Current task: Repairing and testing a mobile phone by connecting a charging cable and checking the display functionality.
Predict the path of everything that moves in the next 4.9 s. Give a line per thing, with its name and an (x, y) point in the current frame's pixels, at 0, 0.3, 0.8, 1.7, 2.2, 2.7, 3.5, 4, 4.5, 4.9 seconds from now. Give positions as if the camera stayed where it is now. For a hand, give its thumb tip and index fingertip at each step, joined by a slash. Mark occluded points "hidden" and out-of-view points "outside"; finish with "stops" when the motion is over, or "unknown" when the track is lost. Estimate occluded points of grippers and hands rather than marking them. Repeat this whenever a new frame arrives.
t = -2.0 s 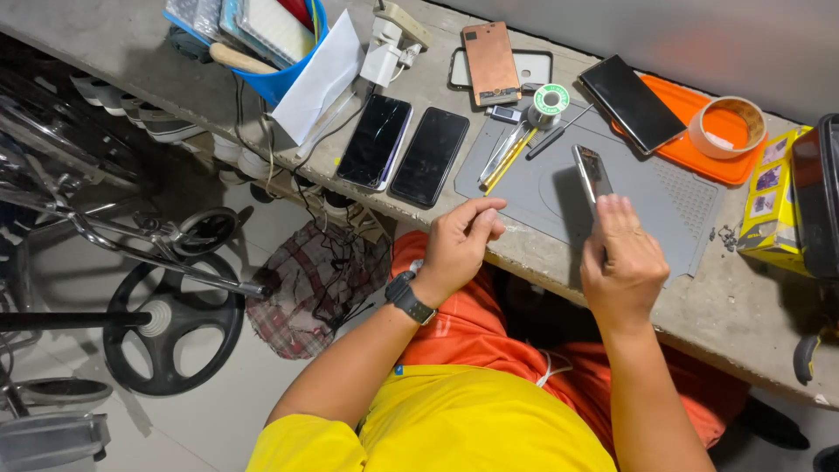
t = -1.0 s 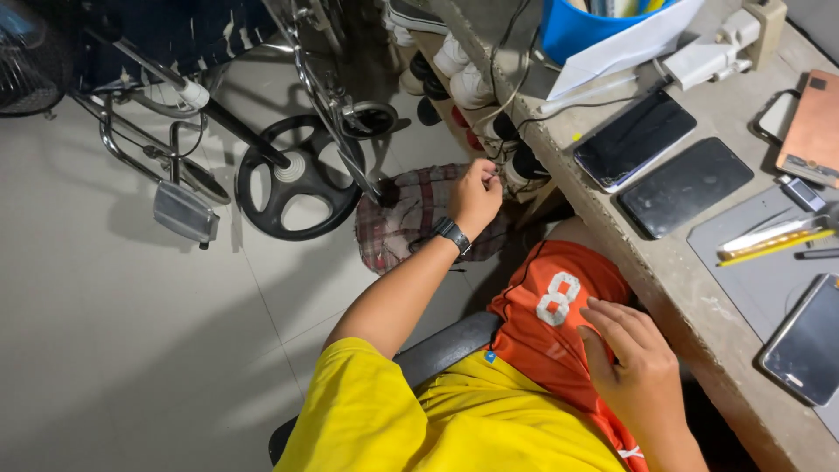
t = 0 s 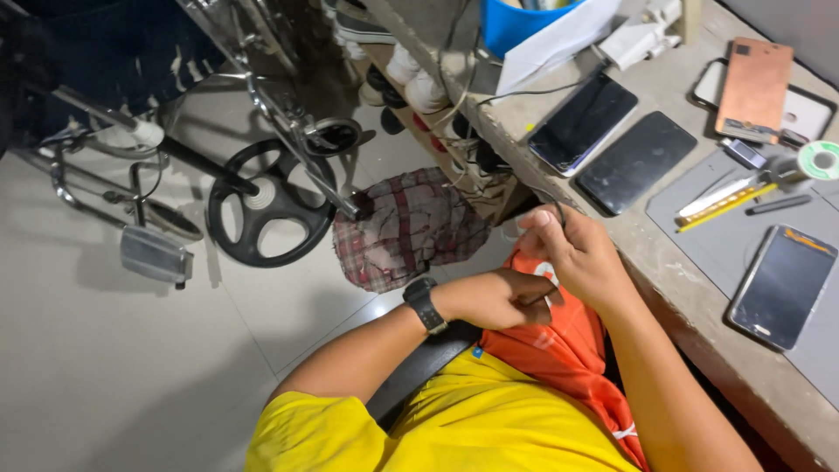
black multi-head charging cable: (556, 243) (574, 258) (790, 330) (831, 377) outside outside outside outside outside outside
left hand: (556, 317)/(555, 309) (530, 168)/(542, 176) (706, 373)/(678, 379) (683, 331)/(701, 300) (811, 390)/(813, 407) (812, 416)/(803, 431) (791, 419)/(787, 433) (792, 406)/(794, 419) (794, 408)/(800, 420) outside
right hand: (538, 214)/(519, 225) (574, 312)/(538, 287) (788, 354)/(759, 340) (825, 418)/(810, 392) outside outside outside (833, 415)/outside outside (828, 409)/outside

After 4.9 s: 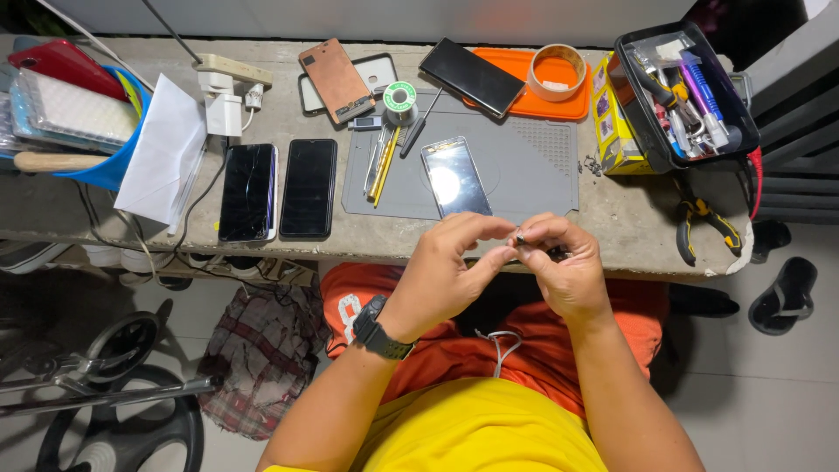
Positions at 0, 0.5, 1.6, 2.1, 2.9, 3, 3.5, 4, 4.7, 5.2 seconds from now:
gold Samsung smartphone: (456, 182) (456, 182) (425, 170) (423, 186) (435, 190) (433, 188) (419, 187) (425, 184) (419, 185) (425, 180)
black multi-head charging cable: (527, 248) (531, 249) (474, 234) (490, 249) (481, 242) (481, 243) (482, 248) (485, 248) (476, 247) (436, 281)
left hand: (510, 247)/(516, 226) (517, 253)/(523, 242) (460, 176)/(424, 166) (421, 183)/(445, 164) (430, 185)/(435, 164) (429, 184)/(428, 162) (370, 172)/(410, 145) (382, 176)/(419, 145) (378, 177)/(418, 149) (465, 198)/(394, 148)
right hand: (515, 249)/(526, 237) (511, 253)/(526, 245) (466, 225)/(459, 215) (476, 250)/(482, 237) (466, 242)/(472, 230) (467, 243)/(473, 232) (472, 250)/(475, 241) (476, 248)/(478, 241) (467, 247)/(468, 239) (460, 247)/(458, 220)

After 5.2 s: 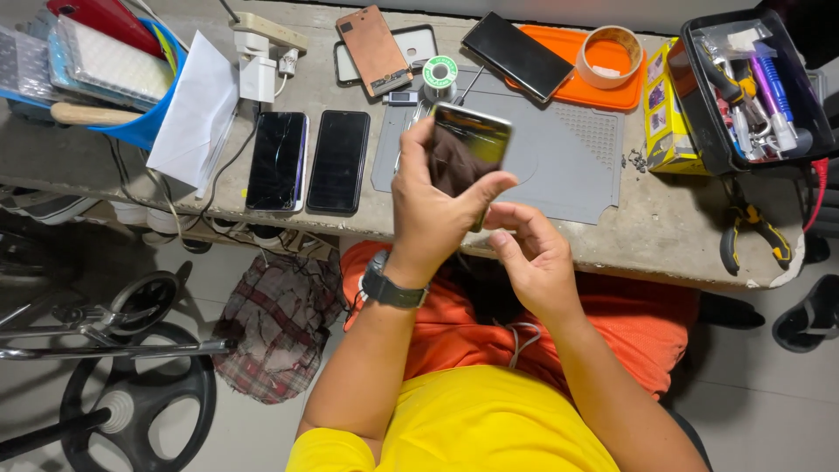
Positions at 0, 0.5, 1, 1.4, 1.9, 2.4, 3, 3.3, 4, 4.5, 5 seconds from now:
gold Samsung smartphone: (468, 160) (516, 153) (505, 142) (498, 169) (519, 163) (517, 157) (515, 159) (518, 161) (518, 161) (522, 159) (522, 156)
black multi-head charging cable: (465, 266) (447, 263) (427, 260) (431, 257) (409, 218) (387, 176) (430, 164) (430, 157) (412, 205) (408, 181) (408, 181)
gold precision screwdriver: (420, 134) (420, 134) (420, 134) (420, 134) (420, 134) (420, 134) (420, 134) (420, 134) (423, 114) (411, 130) (411, 130)
left hand: (509, 182)/(439, 123) (480, 171)/(496, 117) (456, 174)/(481, 134) (452, 189)/(476, 157) (468, 170)/(500, 141) (460, 169)/(481, 124) (419, 179)/(433, 159) (424, 155)/(434, 148) (405, 136)/(400, 117) (475, 141)/(488, 123) (459, 164)/(480, 130)
right hand: (493, 233)/(495, 206) (506, 193)/(503, 186) (498, 182)/(490, 174) (549, 166)/(559, 126) (565, 178)/(582, 123) (567, 173)/(571, 131) (568, 173)/(572, 133) (585, 165)/(572, 145) (586, 165)/(571, 146) (587, 161)/(573, 139) (581, 165)/(578, 132)

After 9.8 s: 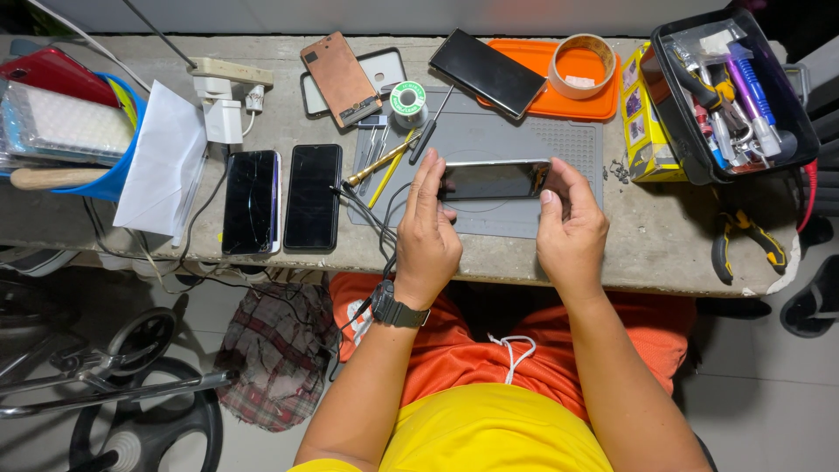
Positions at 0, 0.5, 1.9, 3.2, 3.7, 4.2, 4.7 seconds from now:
left hand: (435, 206)/(443, 159) (437, 206)/(447, 157) (432, 215)/(442, 156) (431, 200)/(440, 155) (431, 181)/(449, 152) stops
right hand: (552, 193)/(555, 159) (550, 194)/(554, 158) (519, 169)/(510, 146) (526, 196)/(519, 144) stops

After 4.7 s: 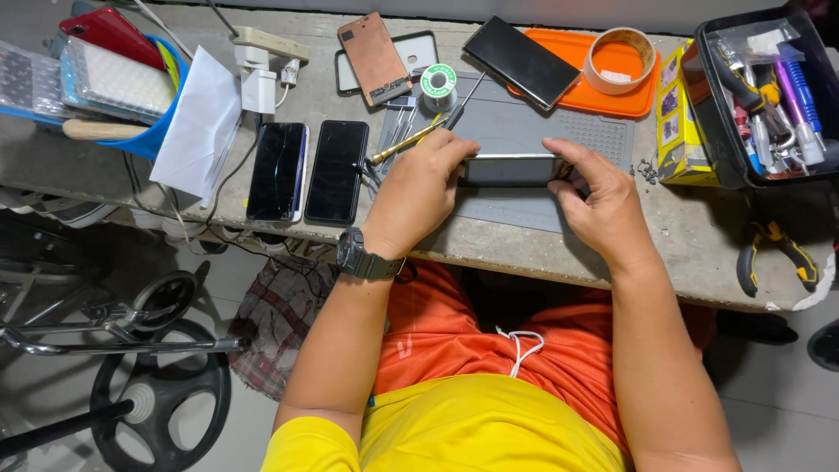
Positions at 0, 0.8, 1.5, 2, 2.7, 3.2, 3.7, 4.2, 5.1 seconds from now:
left hand: (460, 166)/(478, 152) (465, 168)/(479, 164) (463, 175)/(478, 171) (473, 185)/(490, 165) (537, 244)/(536, 241) (535, 241)/(539, 237) (475, 191)/(478, 140) (465, 191)/(469, 132) (469, 189)/(475, 134)
right hand: (551, 184)/(544, 137) (563, 165)/(553, 153) (553, 177)/(550, 165) (571, 168)/(562, 139) (569, 166)/(564, 132) (566, 166)/(562, 128) (565, 169)/(564, 134) (536, 180)/(546, 137) (514, 202)/(515, 167)

